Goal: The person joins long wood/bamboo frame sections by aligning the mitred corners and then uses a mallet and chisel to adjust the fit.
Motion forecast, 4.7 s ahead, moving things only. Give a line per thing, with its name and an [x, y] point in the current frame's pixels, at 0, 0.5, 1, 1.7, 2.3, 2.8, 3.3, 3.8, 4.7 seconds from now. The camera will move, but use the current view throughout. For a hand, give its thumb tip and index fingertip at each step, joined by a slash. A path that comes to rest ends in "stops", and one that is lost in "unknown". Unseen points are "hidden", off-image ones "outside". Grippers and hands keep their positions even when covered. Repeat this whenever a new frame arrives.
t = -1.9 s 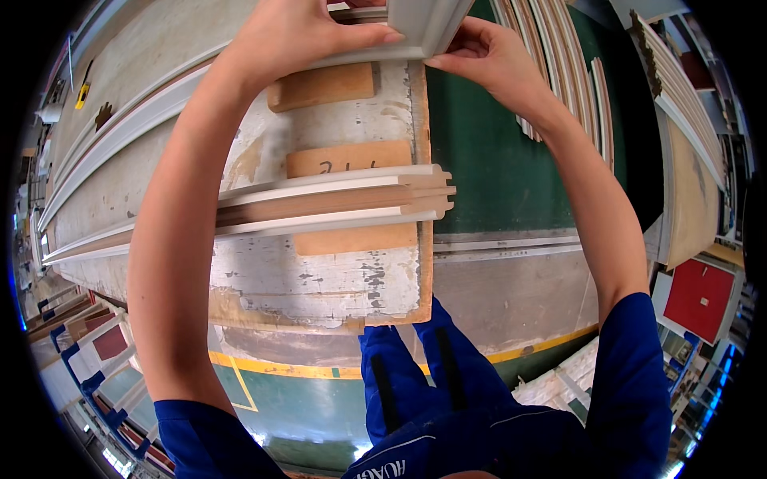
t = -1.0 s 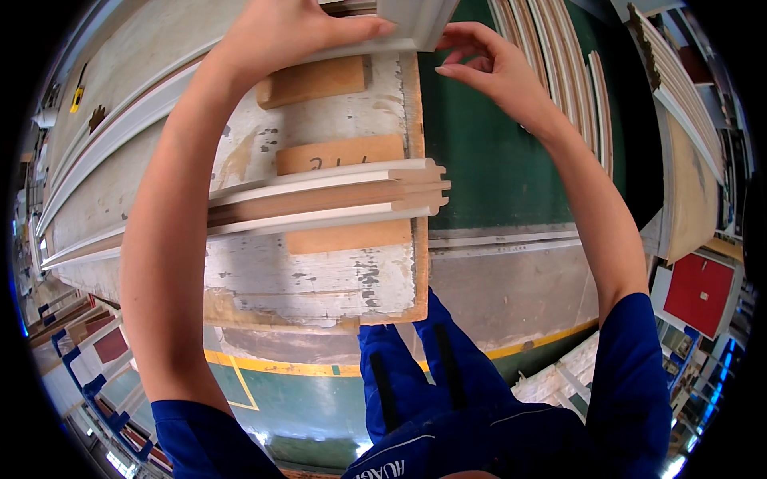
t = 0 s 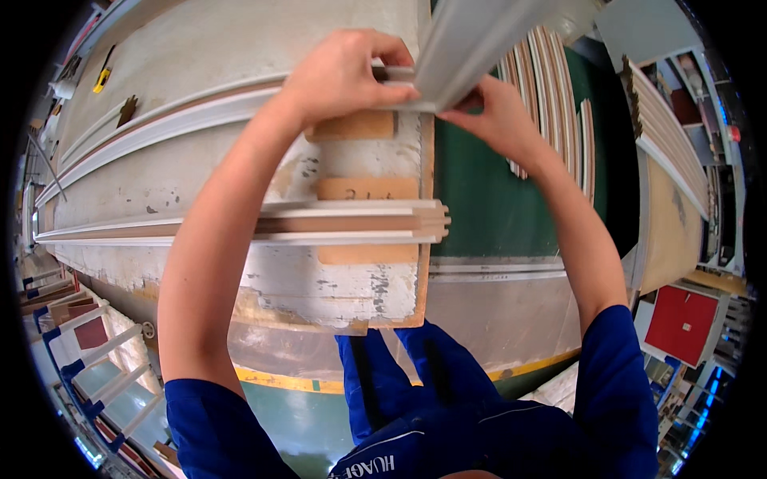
short grey mitred frame section: [477, 36] [623, 133] [619, 196] [547, 107] [667, 90] [680, 123] hidden [679, 79] [460, 139]
left hand: [406, 89]/[399, 65] [191, 160]/[193, 114] [239, 251]/[242, 207] [219, 247]/[230, 220] [259, 192]/[262, 164] unknown
right hand: [444, 113]/[448, 89] [469, 138]/[465, 113] [471, 147]/[463, 124] [465, 135]/[462, 115] [468, 109]/[479, 74] [646, 434]/[597, 342] unknown

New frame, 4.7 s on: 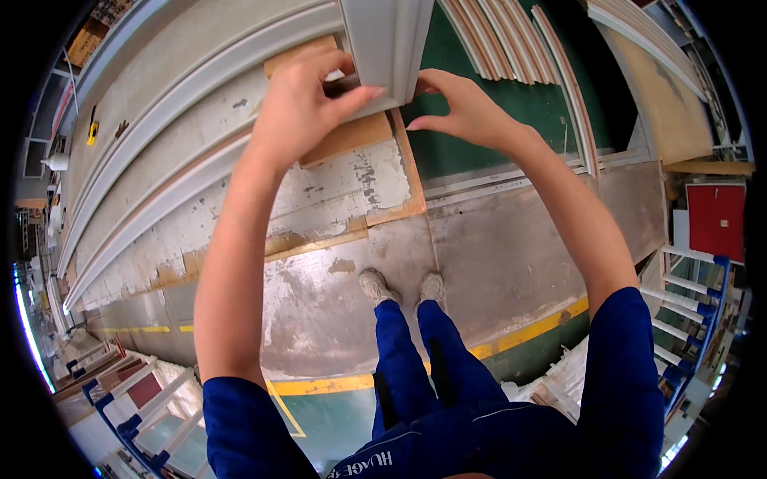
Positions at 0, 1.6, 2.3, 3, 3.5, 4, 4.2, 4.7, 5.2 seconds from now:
short grey mitred frame section: [388, 30] [388, 63] [375, 60] [380, 67] [383, 68] stops
left hand: [378, 90]/[356, 70] [369, 92]/[360, 66] [365, 95]/[355, 68] [362, 94]/[352, 70] [364, 98]/[349, 60] [367, 94]/[358, 65] [369, 96]/[359, 67] [386, 95]/[372, 61] [377, 93]/[364, 58]
right hand: [409, 123]/[407, 78] [405, 105]/[393, 78] [407, 110]/[400, 85] [409, 103]/[400, 87] stops

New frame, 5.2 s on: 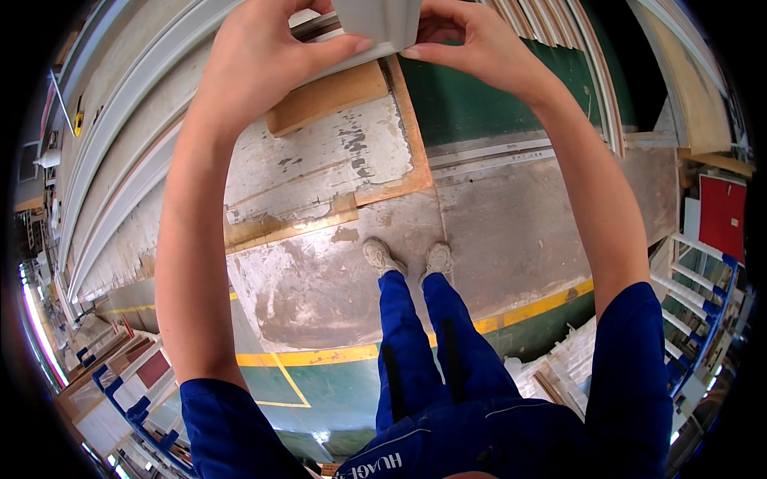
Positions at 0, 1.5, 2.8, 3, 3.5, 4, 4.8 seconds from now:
short grey mitred frame section: [379, 16] outside hidden hidden hidden hidden [232, 216]
left hand: [367, 37]/outside [382, 47]/[361, 25] [384, 101]/[374, 58] [391, 87]/[376, 48] [392, 70]/[374, 44] [377, 53]/outside [188, 280]/[193, 233]
right hand: [415, 52]/[404, 31] [470, 81]/[460, 51] [459, 74]/[437, 44] [455, 79]/[428, 46] [439, 83]/[419, 24] outside [253, 218]/[249, 221]

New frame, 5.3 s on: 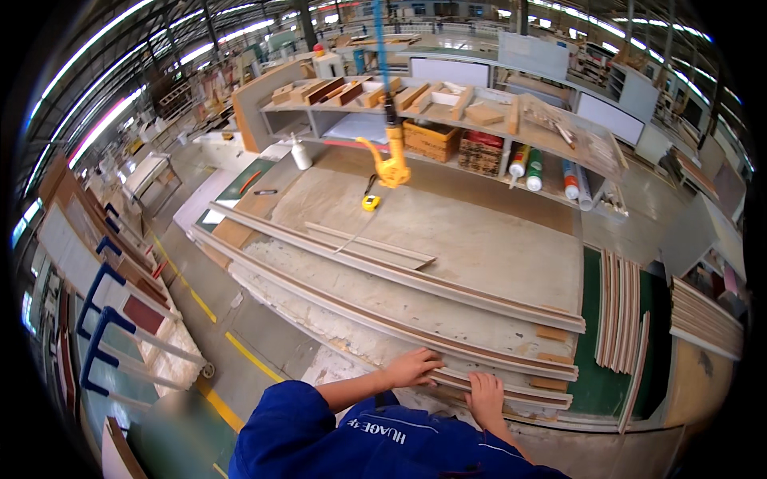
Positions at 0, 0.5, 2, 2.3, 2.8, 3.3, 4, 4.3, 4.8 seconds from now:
short grey mitred frame section: [485, 388] [493, 392] [480, 387] [495, 389] [501, 391] [501, 391] [485, 387] [483, 385] [486, 391]
black marker pen: [266, 192] [266, 192] [390, 339] [436, 362] [477, 380] [511, 397] [482, 348] [425, 351] [514, 343]
left hand: [434, 384]/[444, 364] [316, 241]/[318, 234] [368, 337]/[377, 333] [415, 369]/[423, 363] [462, 387]/[466, 379] [485, 409]/[477, 397] [474, 409]/[466, 400] [486, 402]/[479, 391] [486, 404]/[479, 393]
right hand: [464, 397]/[469, 378] [471, 401]/[479, 376] [440, 395]/[459, 373] [463, 398]/[472, 375] [474, 397]/[488, 374] [504, 387]/[503, 394] [465, 348]/[470, 350] [411, 357]/[421, 354] [500, 339]/[504, 340]

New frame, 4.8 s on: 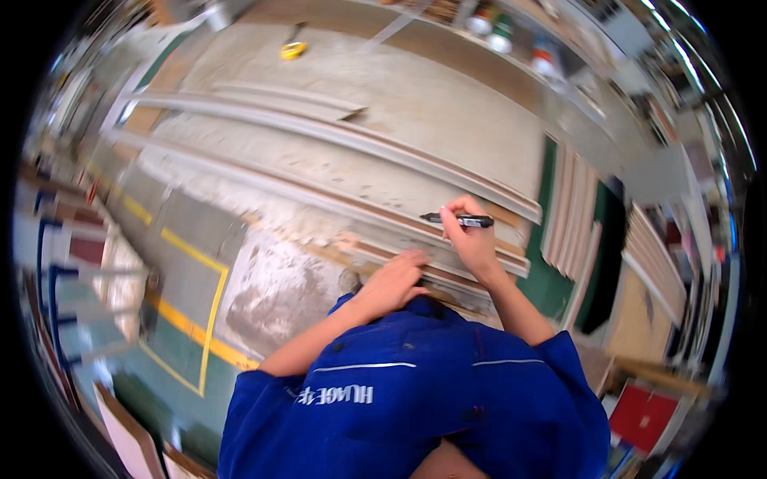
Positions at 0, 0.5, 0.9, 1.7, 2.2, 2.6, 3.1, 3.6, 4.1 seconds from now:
short grey mitred frame section: [425, 273] [429, 273] [429, 273] [429, 273] [429, 273] [427, 273] [452, 239] [448, 115] [433, 130]
black marker pen: [460, 220] [542, 281] [544, 285] [547, 273] [546, 233] [517, 304] [544, 292] [575, 221] [575, 288]
black marker cap: hidden [429, 266] [424, 266] [421, 264] [421, 264] [403, 267] [445, 236] [433, 101] outside
left hand: [426, 291]/[418, 278] [432, 272]/[429, 265] [425, 269]/[426, 263] [423, 266]/[425, 261] [422, 267]/[425, 260] [408, 277]/[412, 265] [442, 241]/[452, 226] [434, 115]/[434, 102] outside
right hand: [443, 213]/[447, 215] [543, 270]/[536, 278] [544, 272]/[534, 280] [548, 260]/[541, 261] [548, 223]/[540, 226] [499, 301]/[512, 294] [522, 285]/[537, 278] [554, 220]/[573, 208] [563, 279]/[581, 273]

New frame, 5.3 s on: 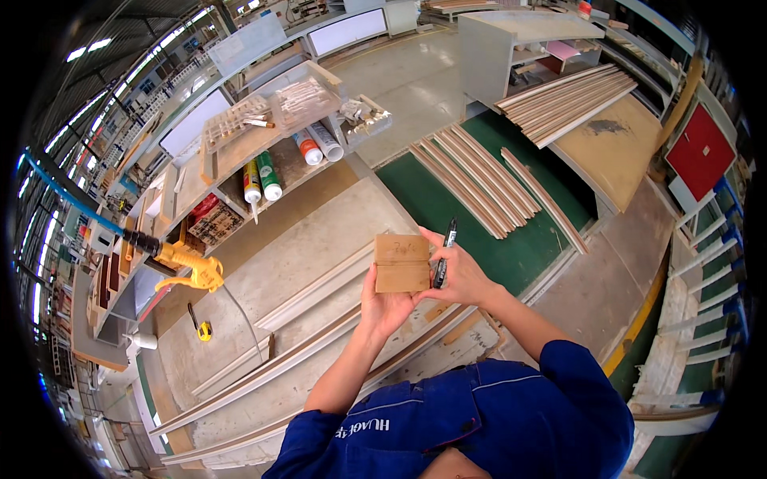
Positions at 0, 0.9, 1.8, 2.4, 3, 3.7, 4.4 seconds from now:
short grey mitred frame section: [321, 291] [321, 266] [321, 265] [331, 257] stops
black marker pen: [445, 255] [425, 216] [411, 213] [396, 215] [420, 242] [443, 284] [359, 209]
black marker cap: hidden [319, 251] [322, 254] [339, 245] [360, 277] [407, 306] hidden
small wooden support block: [401, 263] [408, 228] [396, 227] [389, 235] stops
left hand: [370, 262]/[408, 249] [336, 260]/[321, 248] [338, 262]/[324, 253] [351, 253]/[338, 242] [368, 284]/[367, 270] [415, 314]/[408, 299] [349, 237]/[355, 239]
right hand: [421, 296]/[434, 260] [425, 244]/[421, 215] [415, 237]/[405, 213] [405, 238]/[391, 216] [426, 221]/[406, 243] [456, 251]/[431, 283] [465, 252]/[444, 255]

